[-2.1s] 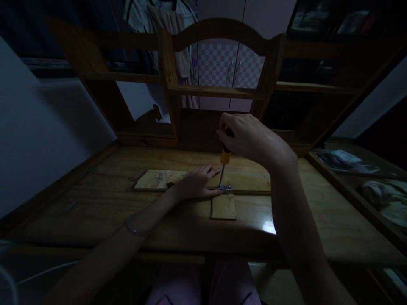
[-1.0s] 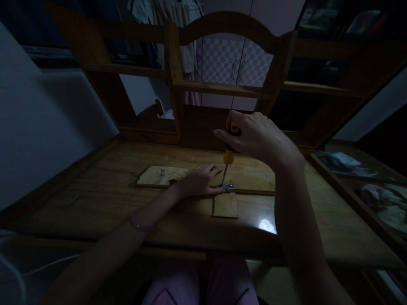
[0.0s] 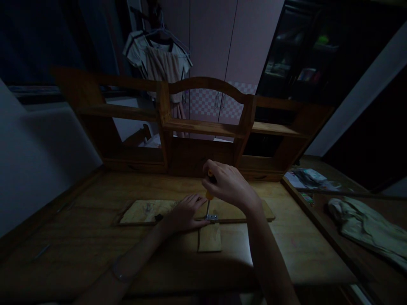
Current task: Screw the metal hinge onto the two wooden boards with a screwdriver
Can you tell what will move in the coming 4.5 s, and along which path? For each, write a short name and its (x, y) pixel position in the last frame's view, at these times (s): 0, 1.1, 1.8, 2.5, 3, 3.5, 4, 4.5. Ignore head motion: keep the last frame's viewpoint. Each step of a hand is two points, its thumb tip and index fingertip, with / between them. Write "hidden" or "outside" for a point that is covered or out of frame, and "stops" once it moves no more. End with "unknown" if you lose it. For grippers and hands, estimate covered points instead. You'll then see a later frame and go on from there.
right hand: (206, 177)/(206, 174) (207, 180)/(206, 173) (207, 174)/(205, 164) (208, 173)/(205, 166) (207, 173)/(203, 167) (207, 173)/(204, 165) (212, 182)/(203, 167) (211, 177)/(204, 168)

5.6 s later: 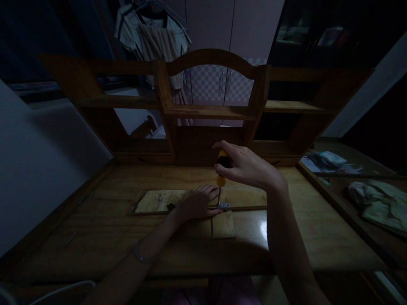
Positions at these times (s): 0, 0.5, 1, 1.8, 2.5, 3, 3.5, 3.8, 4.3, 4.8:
right hand: (217, 166)/(214, 150) (215, 164)/(218, 157) (219, 163)/(216, 158) (220, 164)/(217, 159) (220, 165)/(218, 158) (220, 164)/(218, 159) (220, 164)/(218, 158) (221, 164)/(220, 161) stops

